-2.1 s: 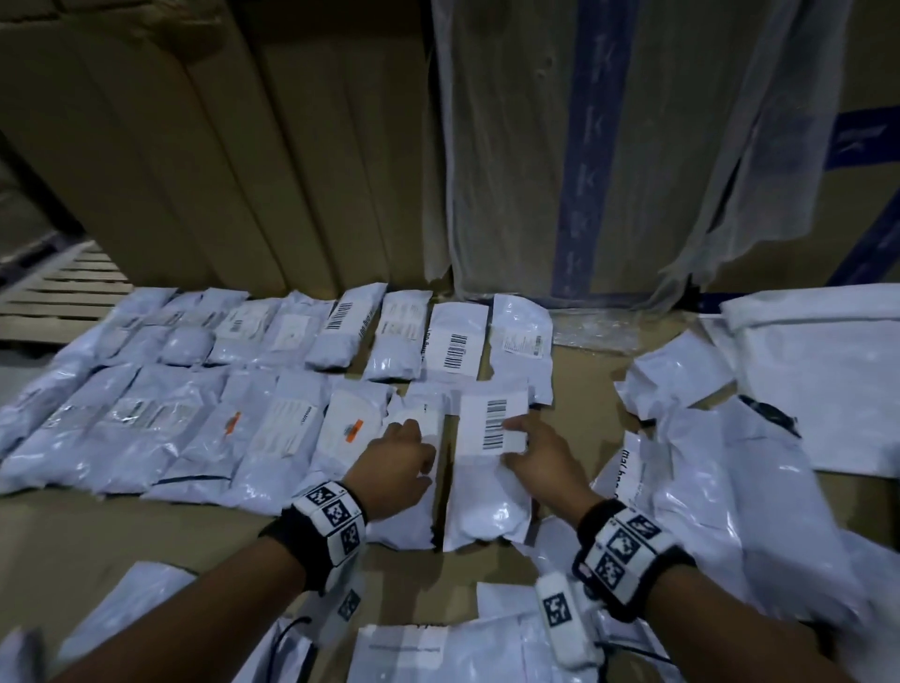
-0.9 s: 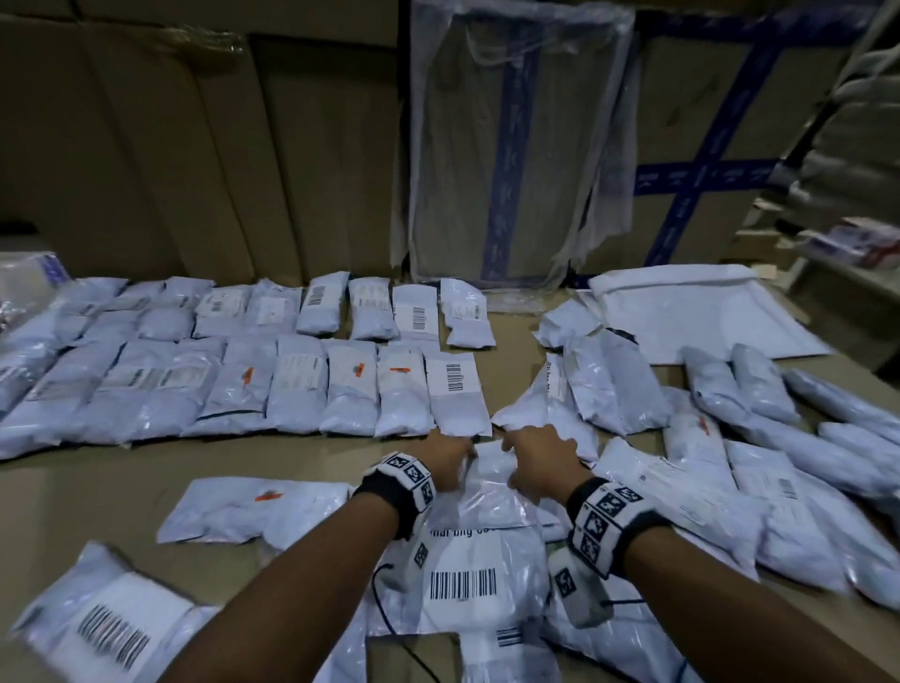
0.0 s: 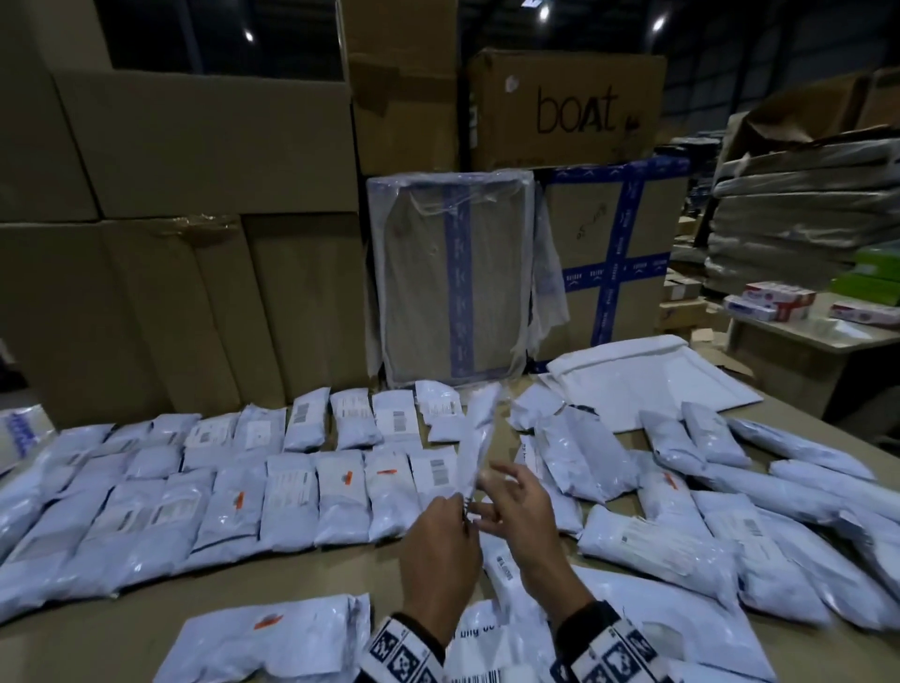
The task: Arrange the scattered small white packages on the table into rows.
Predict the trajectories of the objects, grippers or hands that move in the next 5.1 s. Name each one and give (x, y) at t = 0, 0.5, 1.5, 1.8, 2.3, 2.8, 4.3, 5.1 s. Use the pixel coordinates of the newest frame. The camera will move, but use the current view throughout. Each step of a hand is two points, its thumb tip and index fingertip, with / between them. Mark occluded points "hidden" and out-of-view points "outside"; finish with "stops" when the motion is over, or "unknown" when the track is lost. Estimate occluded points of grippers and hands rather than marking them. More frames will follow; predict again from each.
flat white package with barcode and bold text: (477, 444) (508, 504) (505, 393) (490, 389) (480, 405) stops
small crinkled white package: (534, 406) (534, 406) (534, 406) (534, 406) (534, 406) (520, 413) (536, 363) (511, 400)
left hand: (472, 517)/(477, 514) (476, 529)/(479, 530) (482, 396)/(480, 386) (455, 410)/(444, 393) (453, 432)/(430, 409) (473, 393)/(461, 380) (527, 342)/(526, 350) (492, 420)/(484, 392)
right hand: (484, 475)/(488, 467) (533, 516)/(536, 494) (530, 409)/(512, 384) (506, 397)/(493, 381) (477, 416)/(473, 396) (507, 369)/(499, 367) (552, 341)/(545, 335) (524, 393)/(525, 383)

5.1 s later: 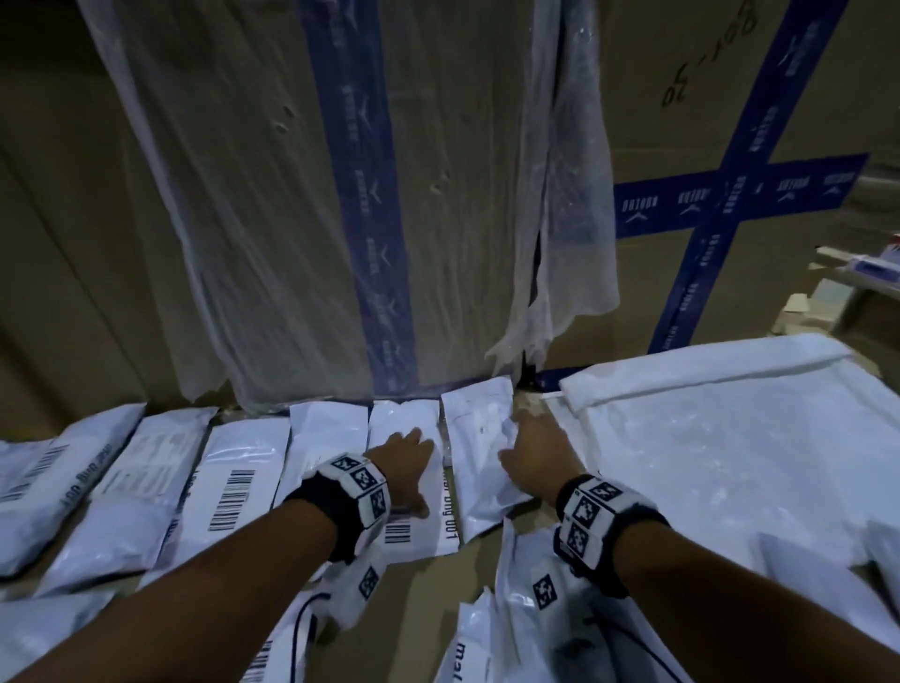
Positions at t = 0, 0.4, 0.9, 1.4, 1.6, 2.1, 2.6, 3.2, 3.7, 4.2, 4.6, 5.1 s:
plump white package with printed label: (541, 606) (541, 606) (541, 606) (540, 668) outside hidden hidden outside outside outside outside outside
thin white package with barcode label: (468, 645) (468, 645) (468, 645) (468, 645) (468, 645) (468, 645) (468, 645) (468, 645) outside outside outside outside
left hand: (428, 513)/(427, 438) (435, 473)/(425, 403) outside/(472, 652) outside outside unknown
right hand: (505, 451)/(511, 424) (492, 430)/(496, 392) (595, 682)/(603, 612) outside outside unknown

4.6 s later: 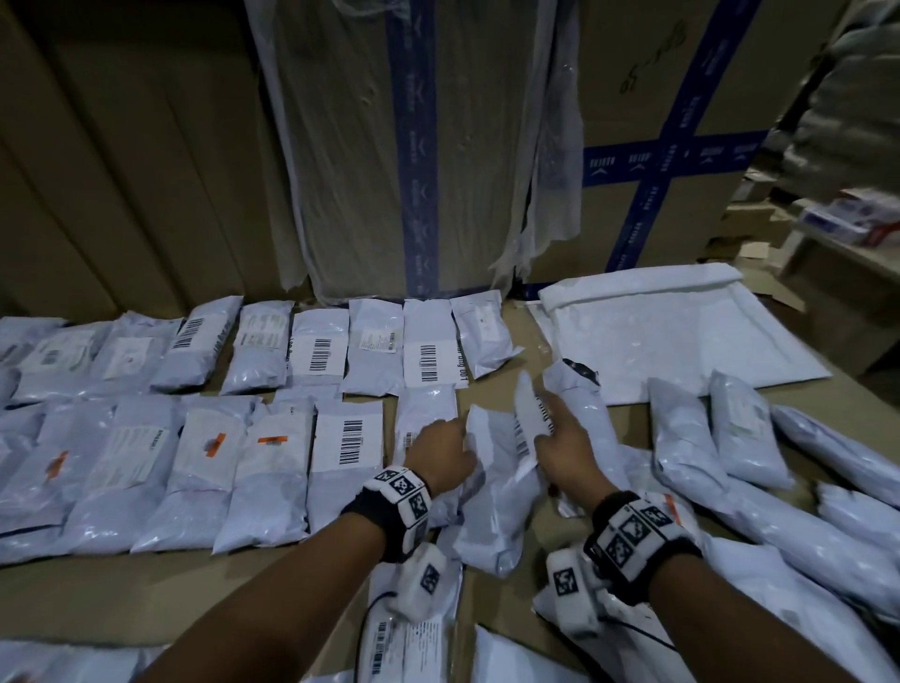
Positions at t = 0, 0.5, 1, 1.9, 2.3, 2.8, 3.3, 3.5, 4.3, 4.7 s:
plain glossy white package: (491, 486) (497, 485) (475, 437) (494, 466) (489, 467) stops
thin white package with barcode label: (533, 437) (559, 447) (546, 437) (568, 439) (543, 440) (546, 446) stops
white package with orange sticker: (70, 665) (70, 665) (70, 665) (70, 665) (70, 665) (70, 665) (70, 665) (70, 665) (70, 665) outside
left hand: (469, 446)/(462, 439) (483, 457)/(465, 425) (497, 373)/(476, 364) (491, 442)/(492, 428) (498, 471)/(482, 426) (507, 461)/(494, 423) (482, 435)/(460, 384) (428, 539)/(413, 452) outside outside
right hand: (545, 436)/(539, 389) (568, 432)/(560, 416) (571, 400)/(572, 371) (591, 415)/(584, 389) (565, 431)/(560, 397) (553, 444)/(551, 431) (547, 412)/(550, 383) (491, 493)/(497, 450) outside outside

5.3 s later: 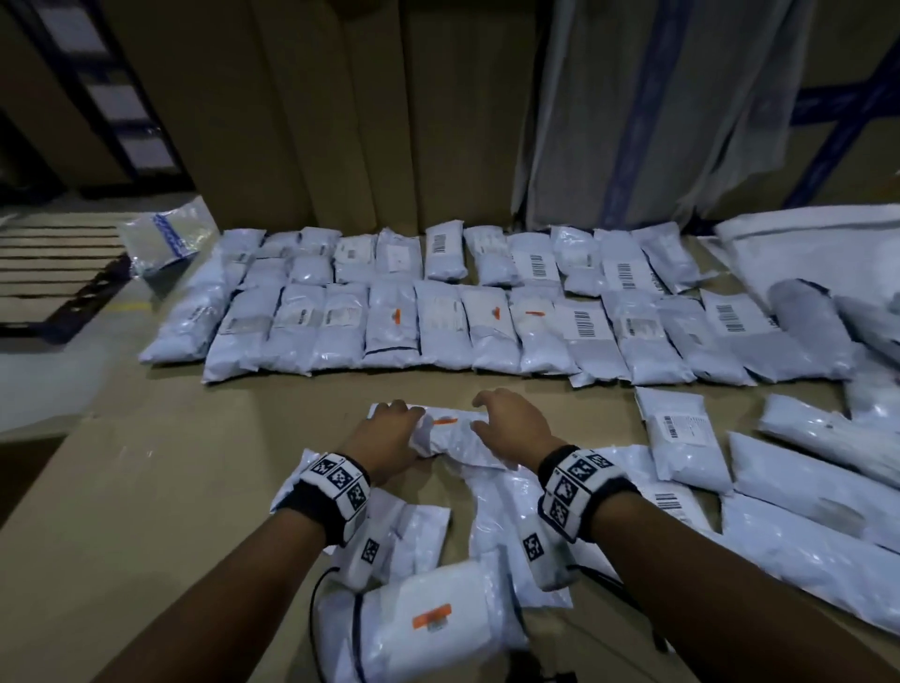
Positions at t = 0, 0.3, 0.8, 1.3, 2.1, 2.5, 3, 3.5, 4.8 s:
white package with orange sticker: (443, 432) (428, 430) (311, 418) (125, 416) (122, 430) stops
white package with barcode label: (387, 518) (387, 518) (387, 518) (387, 518) (387, 518) (344, 515) (220, 460) (187, 444) (193, 437)
white package with black band and orange sticker: (422, 620) (422, 620) (422, 620) (422, 620) (422, 620) (422, 620) (422, 620) hidden (405, 641)
left hand: (418, 452)/(417, 415) (365, 465)/(355, 458) (275, 422)/(282, 416) (95, 415)/(108, 394) (242, 482)/(239, 490) (282, 513)/(276, 514) (193, 444)/(189, 419) (164, 463)/(167, 432) (360, 657)/(353, 604)
right hand: (471, 424)/(476, 403) (469, 436)/(472, 421) (306, 422)/(317, 382) (144, 411)/(147, 387) (297, 462)/(307, 434) (344, 502)/(348, 478) (235, 441)/(246, 416) (210, 435)/(207, 421) outside/(420, 609)

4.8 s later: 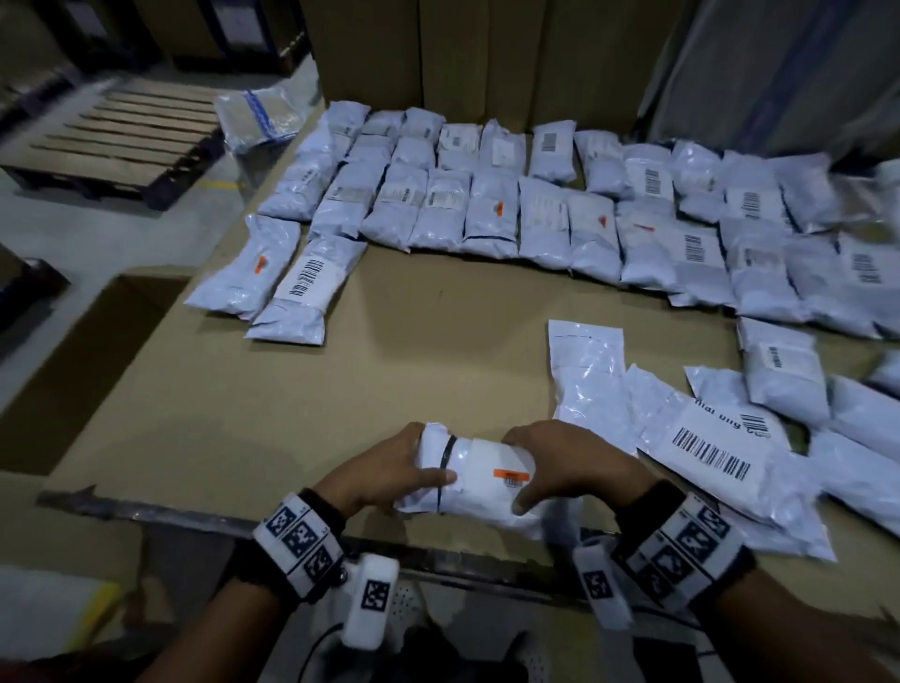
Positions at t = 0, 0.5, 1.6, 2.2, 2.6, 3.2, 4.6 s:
white package with black band and orange sticker: (485, 479) (447, 413) (371, 291) stops
long flat white package: (589, 383) (589, 383) (589, 383) (589, 383) (589, 383) (593, 405) (469, 362)
left hand: (457, 472)/(450, 436) (430, 418)/(426, 403) (340, 311)/(347, 286) (342, 303)/(345, 265) (463, 374)/(461, 329) (573, 469)/(582, 479) (424, 318)/(424, 310)
right hand: (514, 513)/(505, 455) (448, 419)/(468, 386) (370, 296)/(370, 268) (387, 279)/(391, 241) (515, 368)/(527, 339) (626, 472)/(636, 452) (495, 362)/(499, 347)

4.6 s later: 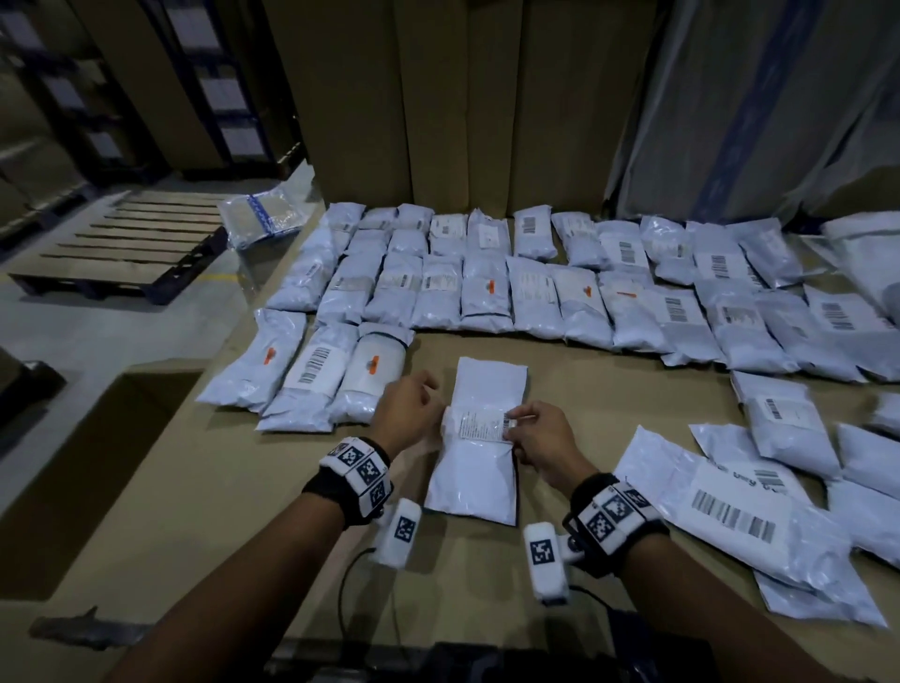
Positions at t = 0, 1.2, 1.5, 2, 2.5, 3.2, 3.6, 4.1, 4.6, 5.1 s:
long flat white package: (478, 438) (435, 388) stops
wide white package with barcode and bold text: (724, 507) (724, 507) (724, 507) (701, 511) (693, 446) (537, 422) (497, 393) (491, 388) stops
long white package with barcode label: (759, 472) (759, 472) (759, 472) (759, 472) (759, 472) (759, 472) (759, 472) (759, 472) (759, 472) (763, 517)
left hand: (433, 399)/(432, 390) (464, 419)/(464, 388) (588, 500)/(593, 467) (666, 524)/(655, 499) (662, 489)/(637, 470) (472, 417)/(464, 392) (435, 425)/(441, 397) (436, 417)/(439, 394) (624, 448)/(614, 397) (757, 513)/(734, 487)
right hand: (505, 436)/(508, 421) (509, 422)/(518, 388) (645, 481)/(657, 450) (763, 531)/(777, 496) (755, 486)/(754, 474) (568, 438)/(563, 407) (520, 408)/(521, 381) (506, 402)/(506, 374) (672, 452)/(672, 402) (820, 543)/(805, 510)

